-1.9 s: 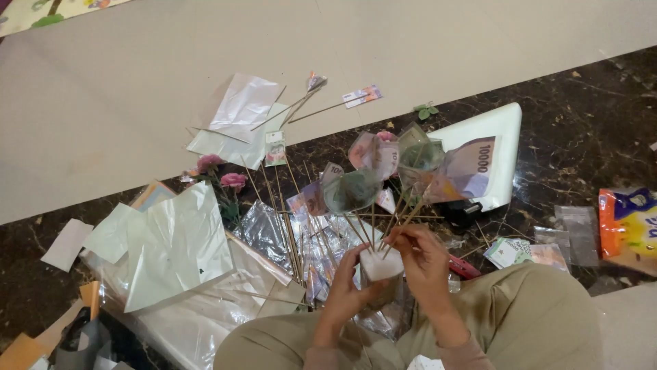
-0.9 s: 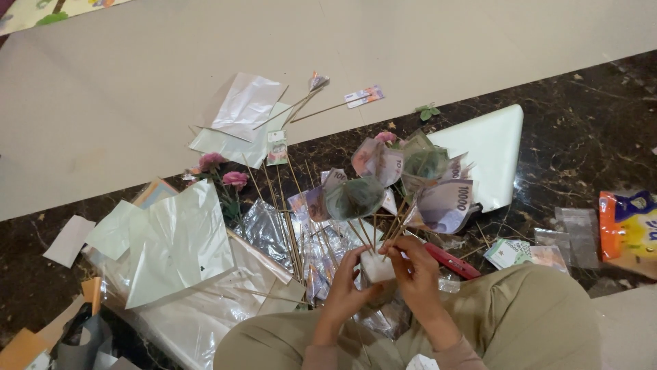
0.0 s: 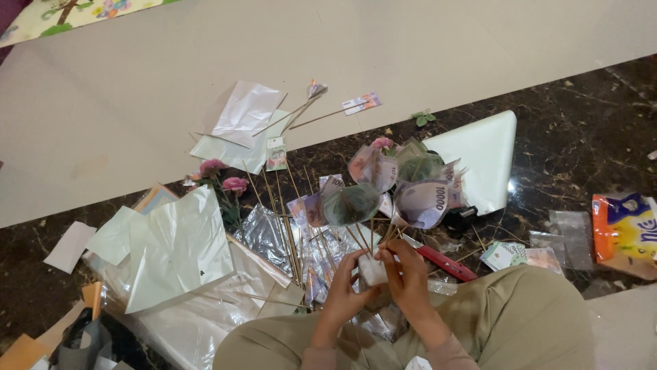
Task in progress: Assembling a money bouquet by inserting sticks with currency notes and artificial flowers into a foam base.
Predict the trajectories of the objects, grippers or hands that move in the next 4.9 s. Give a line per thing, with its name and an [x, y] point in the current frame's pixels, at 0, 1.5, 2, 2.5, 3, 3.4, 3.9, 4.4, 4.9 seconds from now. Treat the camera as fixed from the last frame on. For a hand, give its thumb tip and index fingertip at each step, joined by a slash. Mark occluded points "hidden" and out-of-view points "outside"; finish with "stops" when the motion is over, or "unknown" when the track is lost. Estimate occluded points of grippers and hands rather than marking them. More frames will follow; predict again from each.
purple banknote flower on a stick: [421, 206] [507, 201] [490, 217] [440, 224] [413, 226] [344, 252] [326, 251] [332, 252] [312, 218]
left hand: [380, 290]/[369, 252] [385, 294]/[373, 251] [386, 293]/[375, 252] [386, 291]/[375, 253] [388, 293]/[375, 252] [382, 291]/[369, 259] [378, 292]/[374, 260] [358, 268]/[352, 255] [361, 260]/[361, 253]
right hand: [382, 255]/[380, 247] [408, 261]/[404, 252] [397, 267]/[393, 261] [375, 265]/[370, 257] [375, 263]/[371, 252] [371, 273]/[363, 256] [365, 273]/[358, 257] [366, 268]/[365, 258] [389, 268]/[387, 262]

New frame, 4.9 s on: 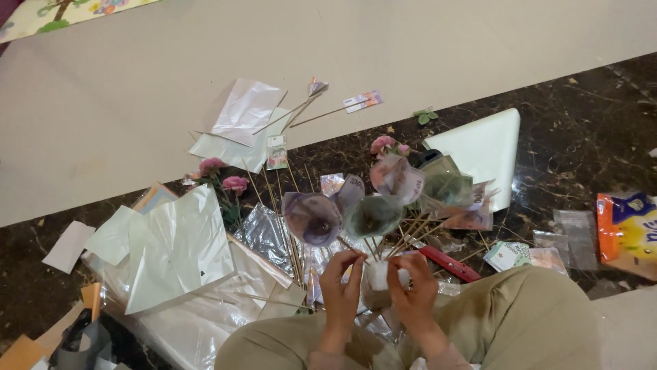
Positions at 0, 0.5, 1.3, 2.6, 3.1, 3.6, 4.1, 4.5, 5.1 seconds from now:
foam base with banknote flower sticks: [378, 280] [377, 280] [375, 281] [376, 284] [373, 288] stops
purple banknote flower on a stick: [312, 219] [250, 234] [257, 213] [250, 223] [249, 212] [249, 215] [253, 201] [281, 185] [277, 200]
left hand: [362, 262]/[362, 255] [352, 256]/[349, 253] [353, 256]/[349, 251] [353, 260]/[352, 255] [352, 260]/[349, 253] [353, 259]/[349, 254] [349, 256]/[344, 250] [355, 258]/[352, 252] [358, 261]/[353, 261]
right hand: [390, 270]/[389, 264] [382, 263]/[394, 248] [380, 269]/[381, 250] [377, 271]/[373, 259] [375, 287]/[374, 265] [377, 282]/[367, 263] [372, 281]/[367, 263] [367, 282]/[362, 261] [371, 282]/[368, 262]

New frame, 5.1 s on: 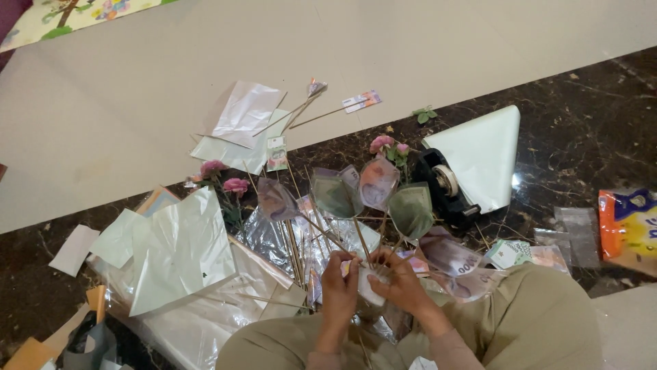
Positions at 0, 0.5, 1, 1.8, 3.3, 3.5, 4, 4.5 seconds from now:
foam base with banknote flower sticks: [370, 289] [375, 292] [379, 289] [379, 289] [373, 277] [373, 277] [371, 274] [350, 260]
purple banknote flower on a stick: [277, 200] [302, 208] [307, 202] [320, 204] [271, 214] [265, 225] [320, 141] [195, 206]
left hand: [358, 261]/[353, 261] [366, 267]/[364, 266] [365, 260]/[371, 256] [367, 265]/[371, 257] [351, 261]/[354, 256] [355, 265]/[354, 255] [375, 268]/[355, 238] [330, 256]/[314, 240]
right hand: [371, 281]/[369, 262] [374, 282]/[371, 266] [382, 280]/[377, 258] [376, 271]/[372, 262] [369, 297]/[391, 255] [371, 297]/[386, 257] [383, 279]/[386, 248] [403, 300]/[395, 298]

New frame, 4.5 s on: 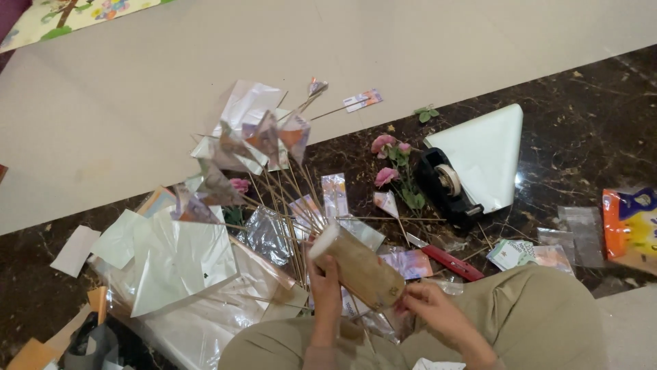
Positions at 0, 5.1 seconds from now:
purple banknote flower on a stick: [195, 208] [231, 232]
left hand: [331, 258]/[315, 241] [331, 261]/[337, 258]

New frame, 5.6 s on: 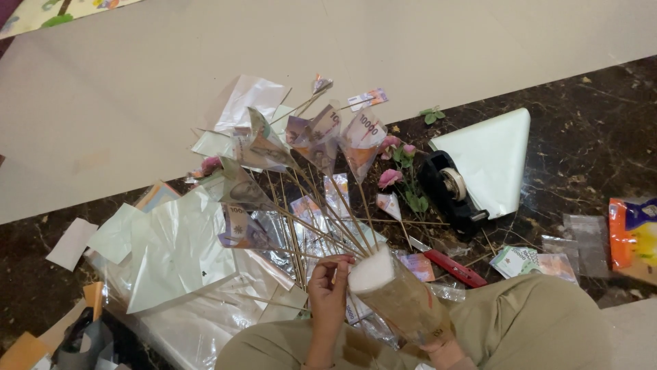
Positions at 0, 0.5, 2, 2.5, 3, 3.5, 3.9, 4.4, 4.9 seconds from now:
purple banknote flower on a stick: [244, 229] [247, 206] [339, 231] [329, 266] [343, 270] [344, 262] [329, 256] [341, 255] [343, 255]
left hand: [347, 264]/[349, 260] [378, 286]/[353, 247] [393, 284]/[375, 245] [374, 263]/[372, 258] [379, 266]/[364, 256] [377, 258]/[358, 245] [360, 241]/[343, 232] [371, 237]/[358, 239] [380, 241]/[370, 246]

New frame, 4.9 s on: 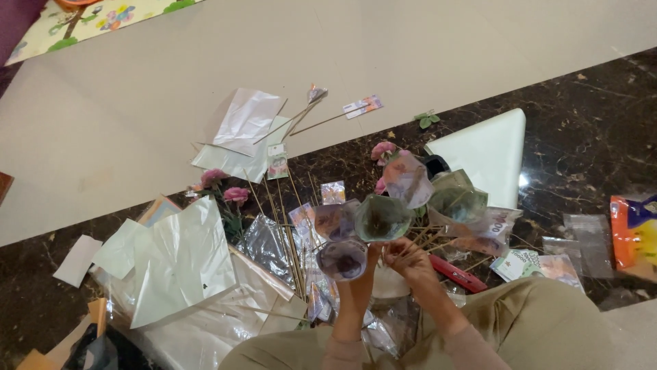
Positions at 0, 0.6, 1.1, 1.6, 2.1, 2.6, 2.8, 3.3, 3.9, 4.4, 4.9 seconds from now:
purple banknote flower on a stick: [342, 260] [342, 262] [341, 262] [340, 251] [338, 256] [339, 231] [335, 230] [330, 227] [330, 227] [332, 225] [337, 201]
left hand: [377, 245]/[367, 250] [378, 247]/[369, 248] [377, 247]/[366, 243] [384, 261]/[370, 241] [381, 262]/[378, 253] [394, 282]/[376, 247] [393, 281]/[377, 249] stops
right hand: [388, 260]/[386, 249] [388, 256]/[387, 253] [387, 258]/[385, 256] [390, 257]/[390, 248] [386, 263]/[387, 250] [392, 259]/[393, 256] [390, 258]/[391, 257] [400, 255]/[394, 251] [400, 254]/[396, 251] [409, 257]/[415, 257] [400, 264]/[403, 257]

